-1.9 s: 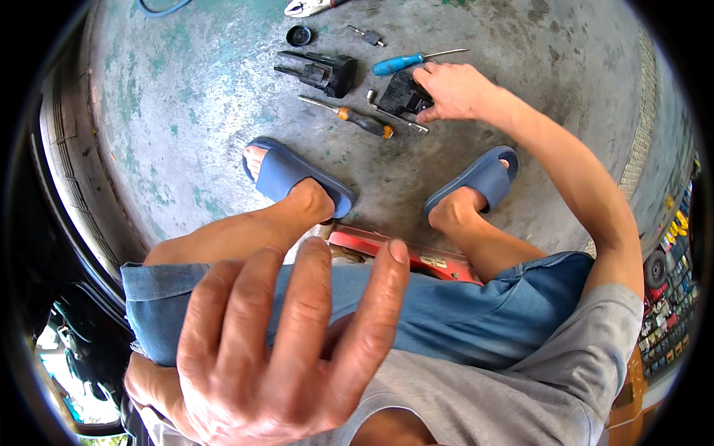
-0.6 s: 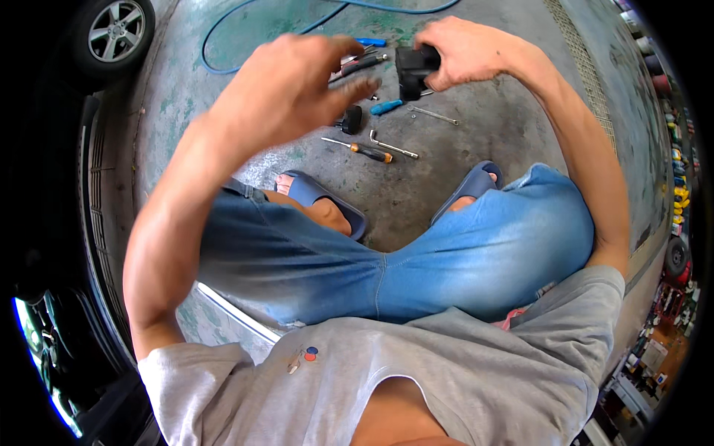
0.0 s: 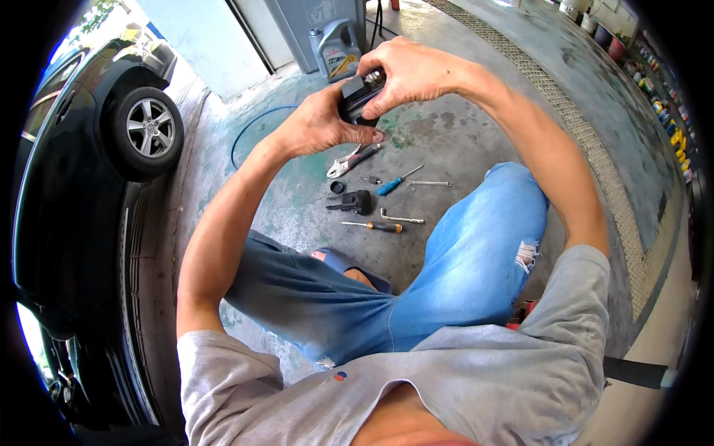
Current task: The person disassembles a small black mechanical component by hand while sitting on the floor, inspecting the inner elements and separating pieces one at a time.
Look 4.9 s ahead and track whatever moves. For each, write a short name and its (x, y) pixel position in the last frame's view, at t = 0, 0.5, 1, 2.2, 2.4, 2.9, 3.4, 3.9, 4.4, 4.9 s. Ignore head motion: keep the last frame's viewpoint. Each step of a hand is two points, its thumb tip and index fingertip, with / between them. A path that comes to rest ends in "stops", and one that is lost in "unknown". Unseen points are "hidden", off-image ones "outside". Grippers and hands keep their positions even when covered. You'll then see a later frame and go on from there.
black ribbed pedal-like component with spring: (361, 98) (359, 76) (356, 107) (378, 120) (385, 128) (369, 127) (367, 139) (345, 163) (374, 131) (408, 87)
left hand: (385, 145)/(370, 93) (356, 69)/(364, 70) (362, 115)/(362, 124) (380, 128)/(366, 133) (388, 136)/(375, 136) (371, 136)/(362, 135) (368, 147)/(358, 146) (345, 172)/(337, 167) (379, 145)/(366, 139) (412, 106)/(403, 94)
right hand: (377, 117)/(374, 86) (550, 225)/(552, 219) (508, 364)/(512, 360) (513, 369)/(516, 362) (504, 372)/(511, 358) (502, 375)/(513, 355) (508, 388)/(518, 373) (512, 398)/(522, 382) (513, 389)/(526, 371) (581, 167)/(583, 157)

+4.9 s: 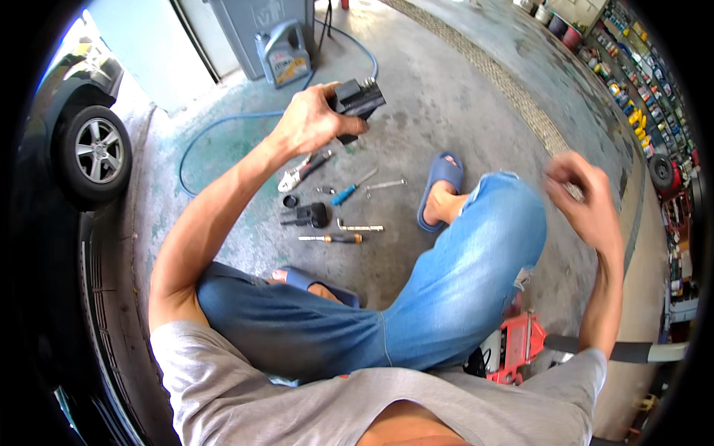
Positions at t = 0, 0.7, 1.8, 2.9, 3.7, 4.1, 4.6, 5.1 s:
black ribbed pedal-like component with spring: (356, 104) (311, 84) (344, 89) (359, 81) (350, 85) (353, 87) (360, 90) (361, 92)
left hand: (361, 126)/(350, 111) (326, 109)/(312, 92) (352, 122)/(327, 74) (368, 113)/(345, 39) (369, 118)/(338, 35) (373, 123)/(348, 43) (369, 117)/(349, 63) (363, 102)/(349, 74)
right hand: (547, 189)/(550, 178) (324, 57)/(326, 54) (376, 69)/(366, 67) (385, 76)/(373, 54) (379, 71)/(363, 49) (384, 73)/(364, 56) (388, 69)/(369, 53) (386, 69)/(370, 54)

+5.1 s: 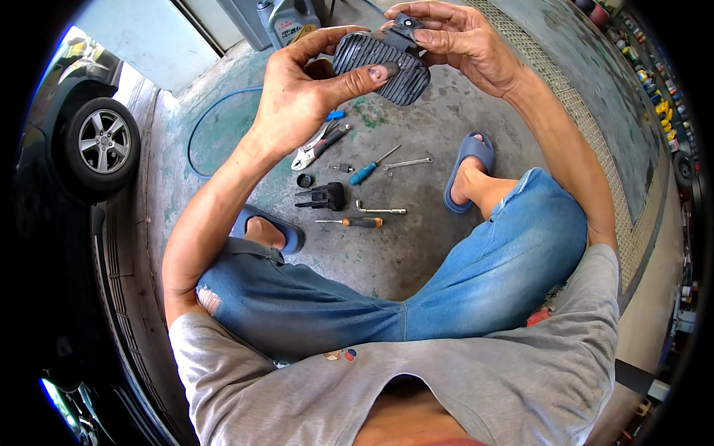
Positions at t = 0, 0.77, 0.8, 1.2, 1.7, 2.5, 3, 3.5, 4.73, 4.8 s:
black ribbed pedal-like component with spring: (383, 65) (380, 69) (380, 69) (378, 69) (376, 69) (374, 68) (373, 69) (372, 82) (357, 80) (355, 81)
left hand: (386, 79)/(366, 41) (380, 85)/(363, 40) (380, 86)/(363, 41) (379, 84)/(362, 41) (378, 83)/(361, 41) (372, 84)/(356, 39) (368, 89)/(353, 46) (379, 110)/(370, 73) (381, 116)/(362, 75) (378, 115)/(358, 74)
right hand: (416, 35)/(392, 15) (412, 47)/(389, 12) (412, 47)/(389, 12) (410, 46)/(386, 13) (408, 45)/(386, 12) (407, 44)/(384, 12) (396, 44)/(383, 14) (392, 86)/(361, 44) (393, 92)/(357, 48) (392, 92)/(357, 48)

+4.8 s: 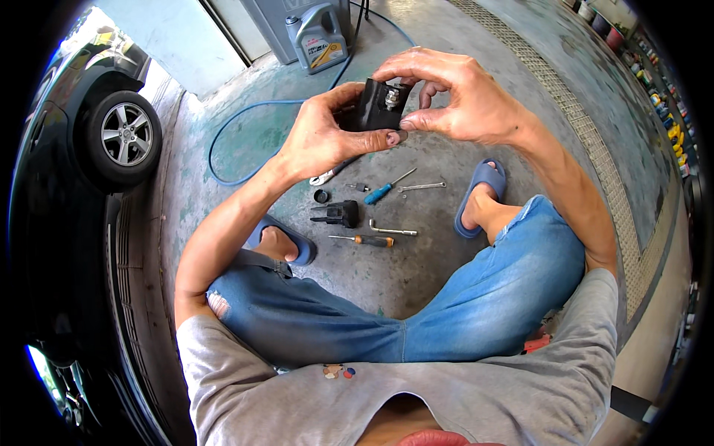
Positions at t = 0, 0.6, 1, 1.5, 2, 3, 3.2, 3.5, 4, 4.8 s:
black ribbed pedal-like component with spring: (376, 107) (371, 108) (372, 104) (368, 104) (361, 100) stops
left hand: (395, 141)/(379, 100) (388, 143)/(367, 87) (385, 136)/(366, 79) (389, 141)/(366, 86) (381, 130)/(353, 78) (381, 126)/(355, 79) (381, 125)/(354, 75) (381, 126)/(355, 79) stops
right hand: (410, 120)/(379, 77) (413, 113)/(391, 78) (412, 109)/(393, 75) (410, 104)/(389, 66) (409, 94)/(388, 63) (397, 91)/(386, 61) (399, 90)/(389, 64) (400, 89)/(391, 65) (401, 90)/(392, 71) unknown

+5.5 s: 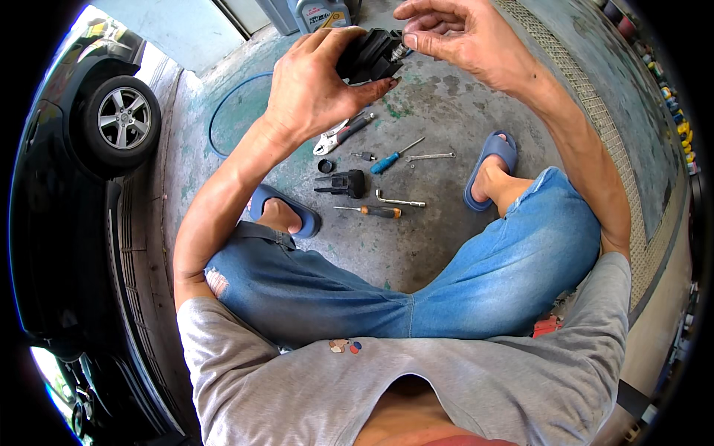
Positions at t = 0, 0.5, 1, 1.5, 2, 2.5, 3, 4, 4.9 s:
black ribbed pedal-like component with spring: (370, 56) (370, 50) (377, 36) (371, 28) (378, 27) (376, 28) (372, 30) hidden (376, 114)
left hand: (385, 83)/(359, 30) (373, 69)/(361, 23) (356, 61)/(370, 12) (379, 69)/outside (375, 71)/(328, 5) (379, 73)/(332, 3) (375, 81)/outside (360, 21)/(378, 26) (385, 132)/(384, 97)
right hand: (407, 42)/(401, 19) (398, 51)/(394, 14) (384, 73)/(371, 1) (395, 48)/(385, 8) (417, 51)/(402, 3) (415, 54)/(402, 3) (415, 56)/outside (399, 48)/(396, 34) (375, 99)/(388, 99)

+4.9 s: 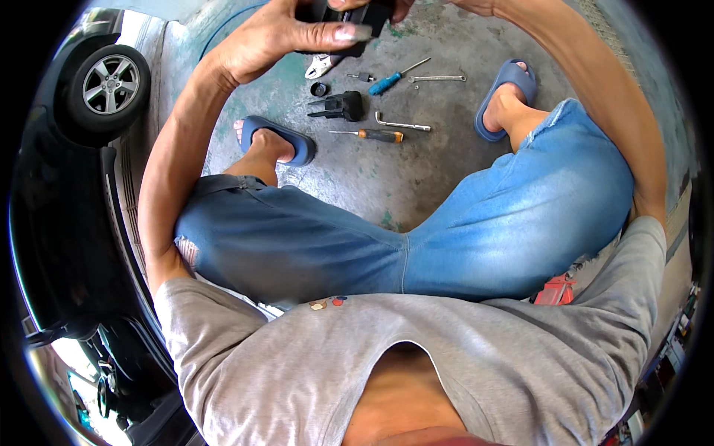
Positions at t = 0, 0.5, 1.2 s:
black ribbed pedal-like component with spring: (351, 20) (255, 15) (195, 169)
left hand: (361, 38)/(366, 5) outside (129, 187)/(166, 123)
right hand: (344, 1)/(365, 2) outside outside

